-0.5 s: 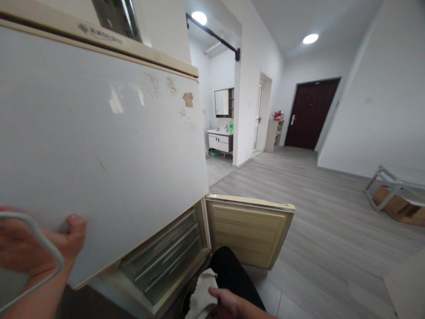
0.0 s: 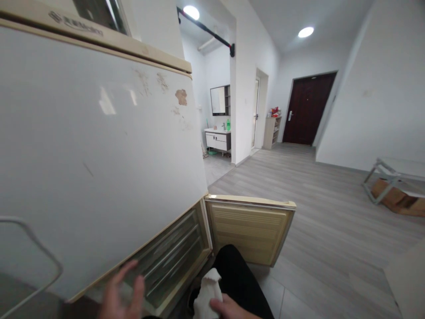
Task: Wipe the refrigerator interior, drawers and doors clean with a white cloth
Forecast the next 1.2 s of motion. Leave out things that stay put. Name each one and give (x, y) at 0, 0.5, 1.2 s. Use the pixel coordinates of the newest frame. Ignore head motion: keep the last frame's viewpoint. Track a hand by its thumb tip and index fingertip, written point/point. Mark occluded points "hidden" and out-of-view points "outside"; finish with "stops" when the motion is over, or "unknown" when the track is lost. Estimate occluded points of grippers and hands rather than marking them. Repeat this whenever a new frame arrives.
white cloth: (208, 294) (213, 302) outside
right hand: (213, 305)/(203, 309) (221, 316)/(218, 300) (210, 296)/(204, 286)

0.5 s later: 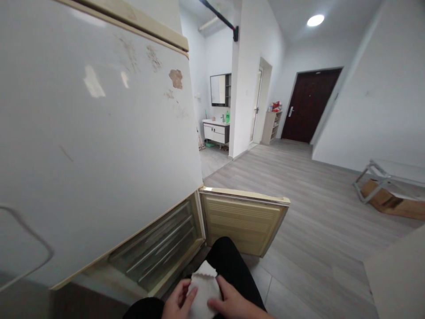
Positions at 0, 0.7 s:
white cloth: (203, 290) (189, 311)
right hand: (211, 303)/(208, 288) (199, 286)/(195, 275)

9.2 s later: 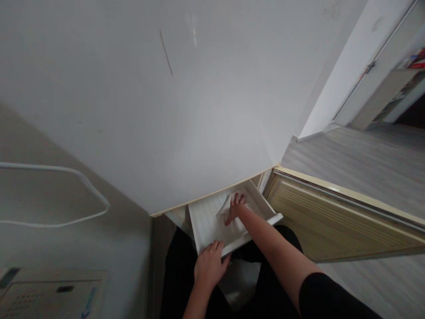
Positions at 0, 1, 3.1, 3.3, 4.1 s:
white cloth: (228, 209) (234, 207) (195, 222) (191, 228) (192, 239)
left hand: (227, 253)/(224, 249) (226, 252)/(223, 248) (222, 265)/(223, 257) (215, 271)/(216, 260) (206, 263)/(205, 256)
right hand: (226, 227)/(230, 197) (242, 226)/(239, 196) (196, 226)/(192, 222) (186, 235)/(185, 216) (200, 259)/(200, 254)

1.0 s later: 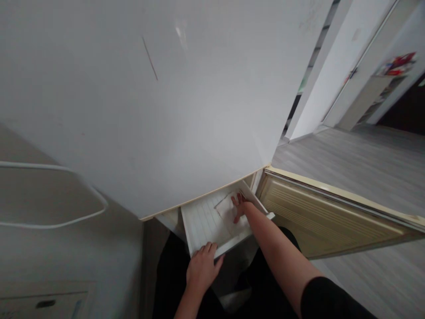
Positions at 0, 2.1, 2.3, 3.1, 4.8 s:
white cloth: (228, 209) (188, 225) (184, 232) (184, 243) (244, 219)
left hand: (219, 255)/(217, 251) (215, 268)/(216, 260) (209, 274)/(209, 264) (198, 267)/(197, 260) (214, 259)/(205, 241)
right hand: (236, 228)/(232, 198) (189, 230)/(185, 226) (178, 239)/(178, 220) (193, 264)/(192, 258) (245, 217)/(249, 219)

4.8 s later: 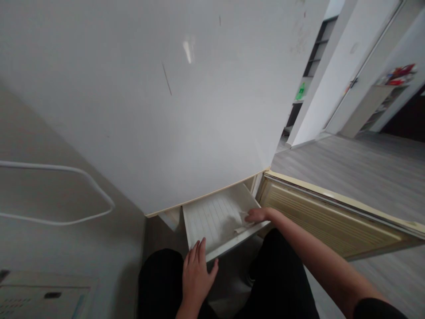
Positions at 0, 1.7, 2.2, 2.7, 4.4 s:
white cloth: (244, 222) (260, 238) (275, 224) (275, 227) (276, 214)
left hand: (213, 259)/(205, 241) (215, 260)/(211, 250) (215, 260)/(210, 249) (215, 259)/(211, 249) (200, 260)/(193, 247)
right hand: (245, 219)/(249, 222) (266, 229)/(253, 228) (277, 217)/(262, 212) (267, 216)/(258, 216) (263, 215)/(265, 211)

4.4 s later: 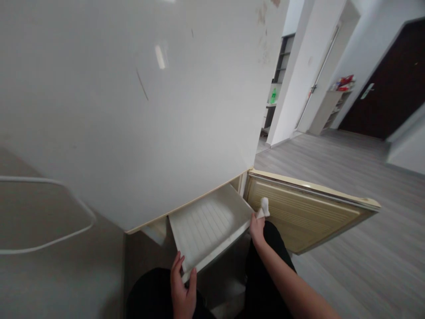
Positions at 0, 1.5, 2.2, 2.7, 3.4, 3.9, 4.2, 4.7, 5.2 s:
white cloth: (263, 210) (262, 212) (248, 216) (205, 258) (245, 215) (229, 225) (214, 242) (234, 232) (251, 227)
left hand: (192, 271)/(183, 260) (204, 278)/(202, 266) (202, 275)/(202, 264) (197, 279)/(189, 264) (201, 275)/(196, 264) (200, 274)/(196, 265) (200, 273)/(196, 265) (204, 279)/(201, 264) (225, 257)/(236, 240)
right hand: (251, 213)/(253, 209) (270, 216)/(266, 214) (254, 221)/(248, 213) (195, 291)/(194, 266) (238, 220)/(240, 223) (226, 231)/(230, 231) (209, 252)/(211, 248) (231, 244)/(227, 236) (255, 241)/(250, 232)

